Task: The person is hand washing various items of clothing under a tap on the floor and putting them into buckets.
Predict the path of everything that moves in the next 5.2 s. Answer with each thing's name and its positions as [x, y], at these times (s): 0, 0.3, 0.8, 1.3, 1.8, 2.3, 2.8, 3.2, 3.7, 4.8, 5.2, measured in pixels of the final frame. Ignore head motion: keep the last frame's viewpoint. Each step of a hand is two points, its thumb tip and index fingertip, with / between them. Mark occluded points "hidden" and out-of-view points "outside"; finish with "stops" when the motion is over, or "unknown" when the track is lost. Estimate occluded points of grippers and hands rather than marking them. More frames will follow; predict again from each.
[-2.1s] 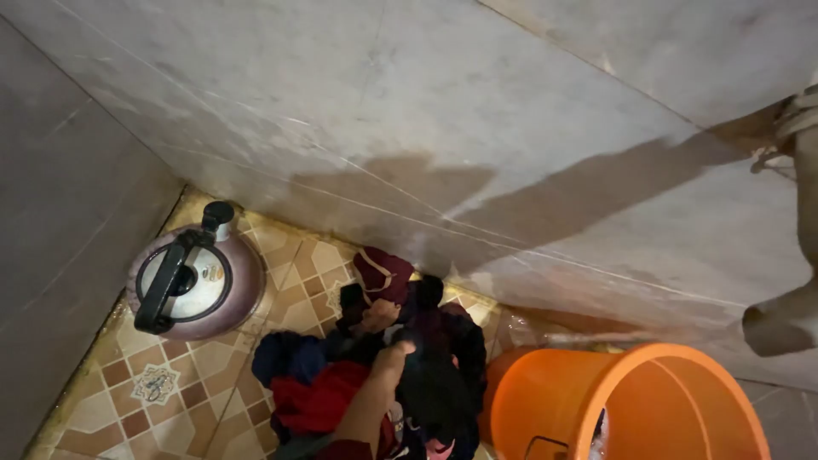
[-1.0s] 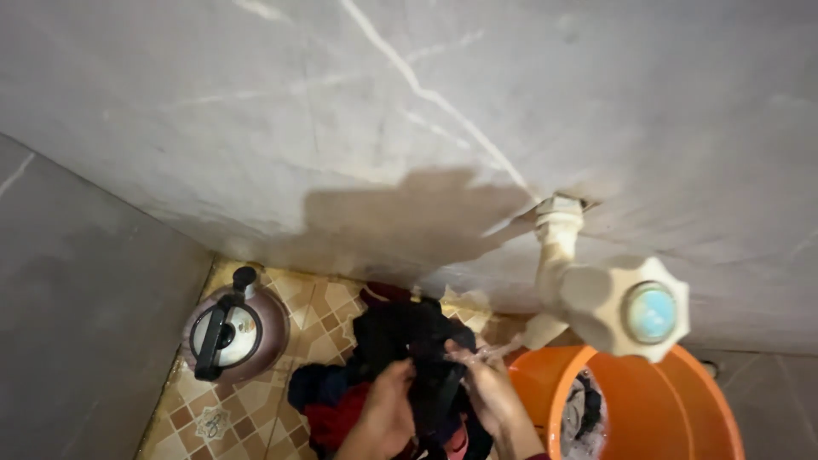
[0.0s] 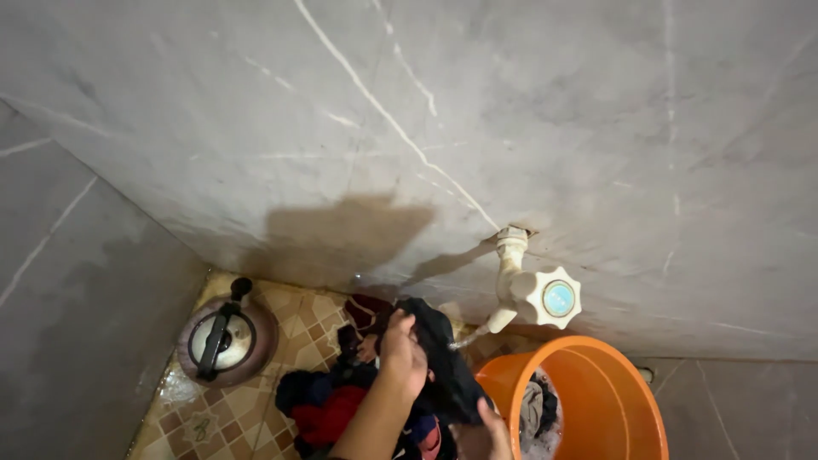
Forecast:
small black garment: [444, 364] [439, 392] [434, 372] [406, 369] [425, 377] [414, 371] [419, 376] [423, 374] [412, 377] [434, 356] [452, 353]
left hand: [410, 318]/[412, 313] [412, 337]/[434, 331] [423, 350]/[434, 337] [405, 332]/[412, 343] [419, 352]/[423, 339] [394, 330]/[392, 339] [417, 343]/[430, 356] [409, 337]/[422, 355] [384, 337]/[364, 324] [402, 350]/[390, 337] [422, 364]/[408, 337]
right hand: [484, 400]/[462, 377] [476, 443]/[483, 419] [442, 343]/[435, 347] [419, 419]/[427, 408] [444, 373]/[437, 369] [444, 355]/[441, 362] [427, 331]/[423, 351] [422, 339]/[414, 358] [443, 364]/[430, 354] [481, 337]/[466, 333] [498, 339]/[485, 334]

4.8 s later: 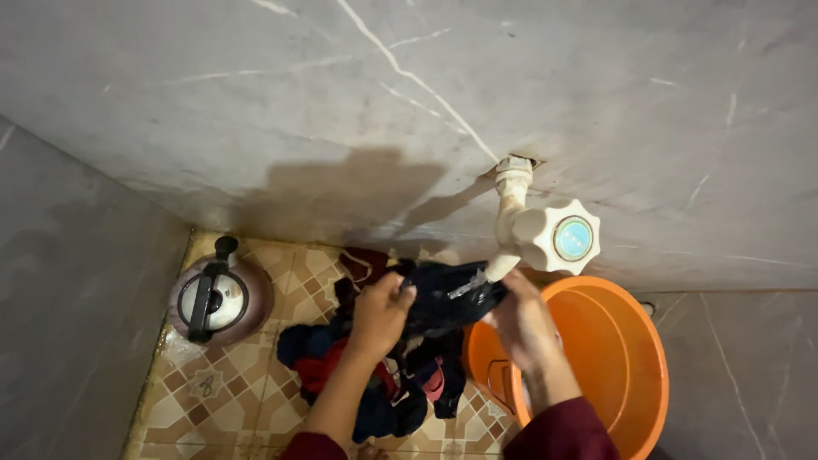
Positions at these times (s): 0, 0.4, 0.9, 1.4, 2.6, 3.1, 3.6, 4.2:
small black garment: [449, 296] [467, 295] [432, 307] [436, 309] [430, 274] [437, 298] [427, 284] [433, 288]
left hand: [414, 292]/[400, 280] [436, 308]/[419, 280] [408, 281]/[420, 292] [419, 278]/[432, 288] [392, 268]/[394, 285] [414, 258]/[423, 272] [412, 251]/[422, 269] [414, 255]/[414, 258]
right hand: [500, 274]/[483, 270] [518, 273]/[504, 269] [441, 297]/[437, 305] [444, 277]/[441, 290] [457, 289]/[451, 288] [456, 268]/[446, 295] [445, 279]/[432, 291] [443, 274]/[433, 277]

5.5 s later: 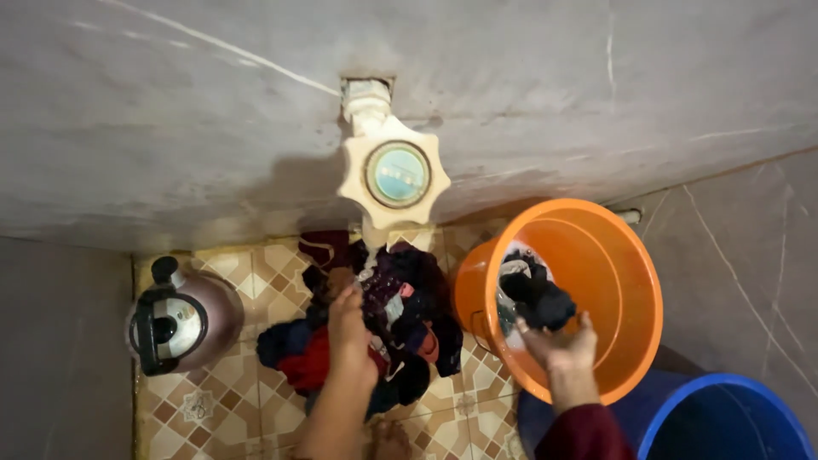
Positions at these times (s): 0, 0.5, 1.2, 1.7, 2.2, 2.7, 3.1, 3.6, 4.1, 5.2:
dark maroon underwear: [390, 289] [390, 289] [390, 289] [407, 311] [394, 267] [356, 295] [408, 344] [438, 367] [420, 342] [349, 334]
left hand: [357, 291]/[367, 283] [355, 301]/[356, 292] [349, 349]/[356, 335] [383, 300]/[385, 295] [355, 272]/[359, 268] [320, 320]/[305, 311] [375, 306]/[399, 301] [390, 296]/[404, 298] [421, 307]/[430, 307] [261, 348]/[251, 319]
right hand: [581, 312]/[546, 293] [461, 316]/[452, 313] [425, 315]/[440, 325] [420, 283]/[408, 287] [427, 226]/[423, 239] [432, 271]/[413, 266] [390, 400]/[401, 398] outside/[429, 432] [456, 305]/[434, 314] [500, 289]/[480, 294]

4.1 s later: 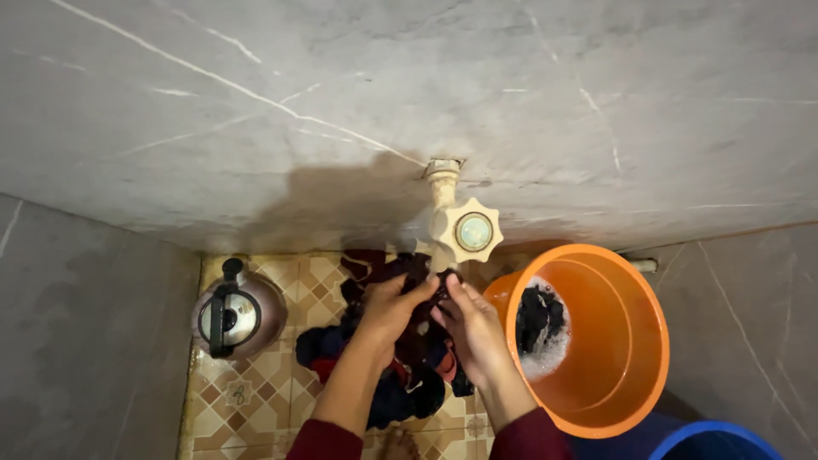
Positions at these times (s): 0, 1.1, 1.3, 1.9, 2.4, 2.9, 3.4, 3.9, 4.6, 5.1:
dark maroon underwear: [428, 300] [380, 293] [391, 308] [435, 294] [429, 284] [423, 267] [429, 280] [418, 276] [424, 284] [447, 315]
left hand: [432, 278]/[438, 282] [320, 292]/[313, 274] [345, 316]/[328, 305] [416, 293]/[420, 276] [409, 288]/[412, 263] [409, 275]/[420, 260] [386, 276]/[391, 280] [388, 252]/[365, 248] [395, 275]/[420, 263] [419, 288]/[430, 286]
right hand: [456, 281]/[440, 286] [490, 280]/[475, 282] [461, 267]/[434, 273] [474, 271]/[453, 264] [461, 275]/[467, 262] [465, 278]/[450, 263] [474, 241]/[459, 239] [454, 266]/[452, 263] [483, 265]/[456, 274] [454, 266]/[453, 277]

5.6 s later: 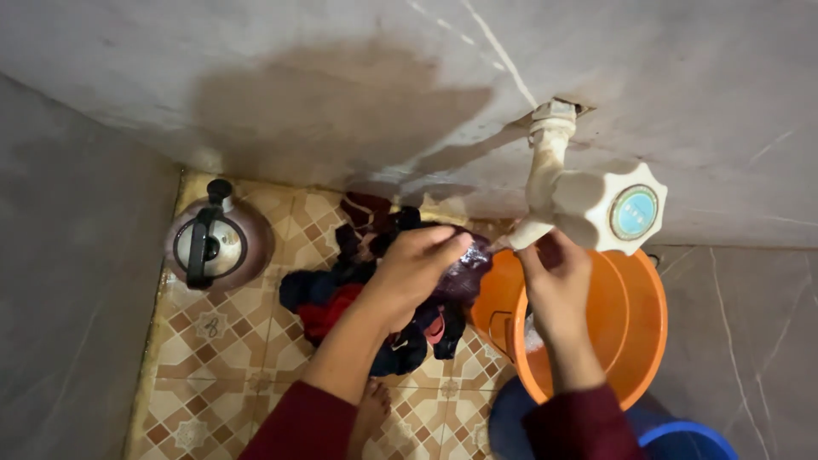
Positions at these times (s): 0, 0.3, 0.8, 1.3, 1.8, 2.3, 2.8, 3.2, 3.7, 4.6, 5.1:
dark maroon underwear: [463, 266] [447, 257] [450, 257] [452, 258] [451, 259] [459, 267] [467, 274] [469, 257] [463, 302] [458, 297] [472, 276]
left hand: [467, 241]/[473, 251] [442, 238]/[456, 235] [451, 250]/[460, 245] [449, 249]/[459, 245] [445, 248]/[458, 244] [454, 253]/[465, 248] [467, 257]/[478, 252] [455, 232]/[461, 247] [461, 244]/[481, 263] [464, 242]/[478, 261] [462, 243]/[474, 268]
right hand: [516, 237]/[517, 226] [471, 269]/[477, 250] [469, 257]/[478, 245] [484, 255]/[476, 254] [476, 256]/[478, 254] [490, 233]/[488, 240] [473, 235]/[473, 249] [492, 217]/[497, 239] [468, 220]/[461, 240] [463, 236]/[461, 256] [485, 223]/[476, 254]

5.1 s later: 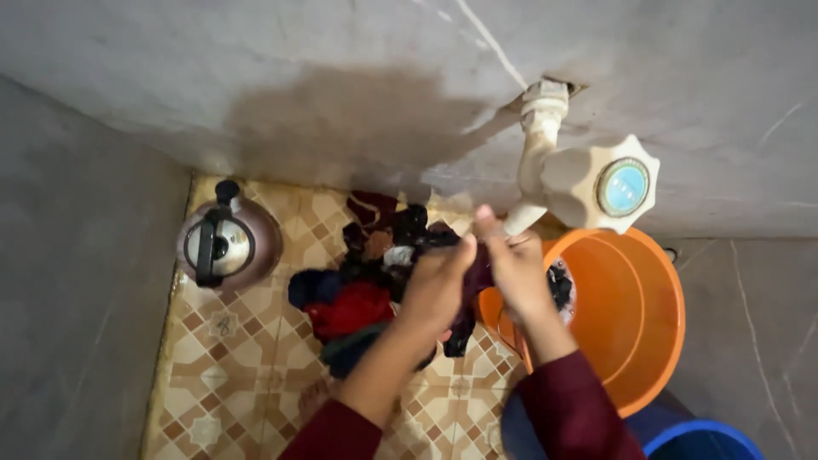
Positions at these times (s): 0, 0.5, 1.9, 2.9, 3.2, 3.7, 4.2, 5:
dark maroon underwear: [477, 271] [487, 262] [463, 259] [463, 250] [452, 245] [457, 222] [448, 245] [436, 231]
left hand: [465, 236]/[479, 263] [461, 227]/[453, 249] [450, 215]/[468, 240] [430, 234]/[434, 234] [417, 199]/[410, 212] [423, 197]/[438, 213] [420, 219]/[436, 219] [412, 192]/[425, 223]
right hand: [489, 215]/[481, 248] [514, 221]/[498, 223] [483, 196]/[477, 230] [514, 224]/[504, 226] [506, 222]/[501, 225] [496, 215]/[484, 209] [495, 207]/[477, 216] [462, 205]/[448, 215]

